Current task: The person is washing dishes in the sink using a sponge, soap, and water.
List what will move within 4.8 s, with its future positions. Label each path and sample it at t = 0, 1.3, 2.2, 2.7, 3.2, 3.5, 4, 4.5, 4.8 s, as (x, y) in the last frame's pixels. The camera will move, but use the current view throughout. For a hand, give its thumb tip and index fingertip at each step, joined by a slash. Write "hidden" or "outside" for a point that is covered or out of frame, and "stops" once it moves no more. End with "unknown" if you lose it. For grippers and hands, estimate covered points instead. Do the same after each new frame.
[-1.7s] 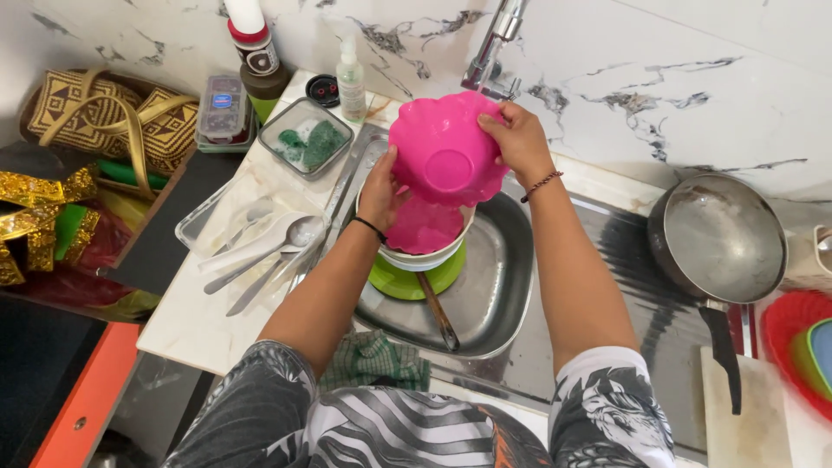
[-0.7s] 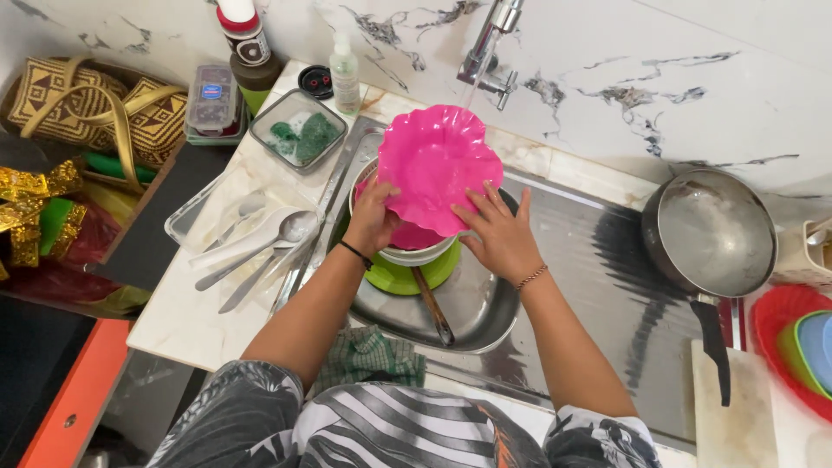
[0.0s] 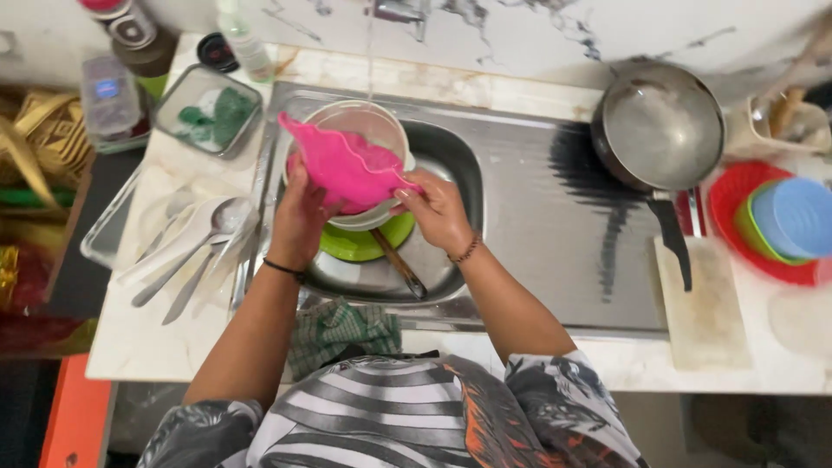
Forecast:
pink scalloped plastic bowl: (348, 166) (578, 274) (589, 271) (577, 294) stops
pink scalloped plastic bowl: (350, 192) (350, 192) (350, 192) (350, 192) (350, 192) (335, 203) (338, 201) (339, 183) (345, 151)
left hand: (298, 168)/(310, 144) (323, 259)/(335, 244) (312, 265)/(325, 250) (284, 248)/(290, 235) (281, 220)/(274, 204) (270, 231)/(276, 199) (265, 228)/(277, 190) (280, 227)/(295, 198) (282, 222)/(302, 199)
right hand: (400, 193)/(393, 182) (612, 306)/(603, 300) (631, 309)/(620, 297) (620, 317)/(629, 305) (469, 268)/(466, 247) (317, 252)/(318, 225) (314, 239)/(320, 229) (334, 195)/(339, 177) (342, 217)/(311, 196)

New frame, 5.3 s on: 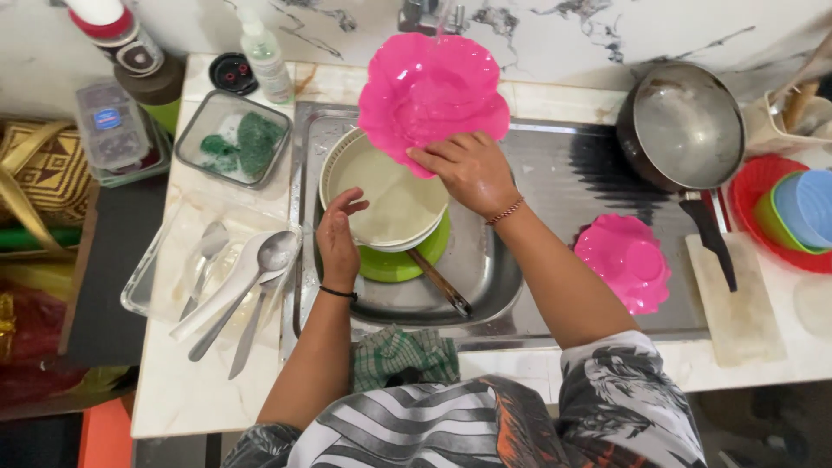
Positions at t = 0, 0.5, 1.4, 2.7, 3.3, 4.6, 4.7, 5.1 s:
pink scalloped plastic bowl: (433, 99) (434, 104) (424, 141) (430, 168) (396, 130) (436, 152) stops
left hand: (340, 214)/(354, 192) (340, 214)/(355, 194) (362, 182)/(364, 160) (358, 151)/(395, 134) (349, 158)/(365, 153) (406, 144)/(394, 119) (416, 137)/(404, 108) (446, 105)/(430, 80)
right hand: (438, 167)/(412, 153) (438, 169)/(411, 159) (447, 200)/(421, 194) (470, 215)/(454, 206) (451, 82)/(422, 99) (487, 141)/(461, 132) (493, 144)/(468, 132) (491, 149)/(467, 141)

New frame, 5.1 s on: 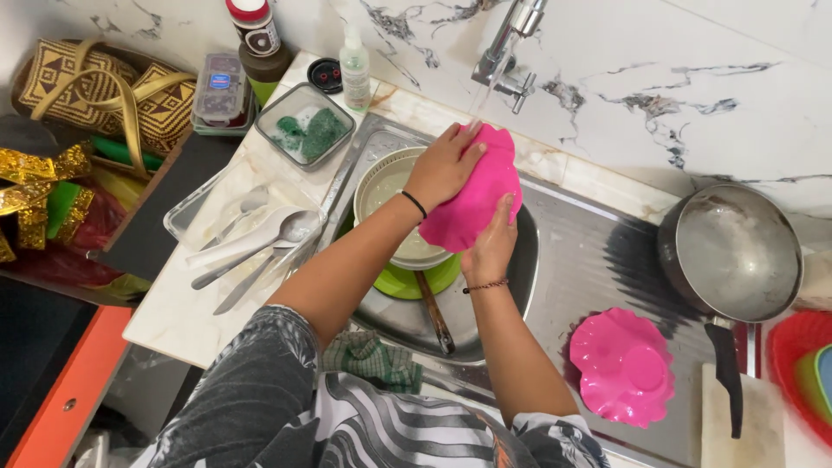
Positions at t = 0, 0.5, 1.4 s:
pink scalloped plastic bowl: (473, 189) (451, 180) (443, 155)
left hand: (482, 147)/(477, 123) (469, 225)/(483, 192) (397, 177)/(415, 164)
right hand: (510, 196)/(494, 185) (501, 192)/(484, 179) (439, 201)/(438, 190)

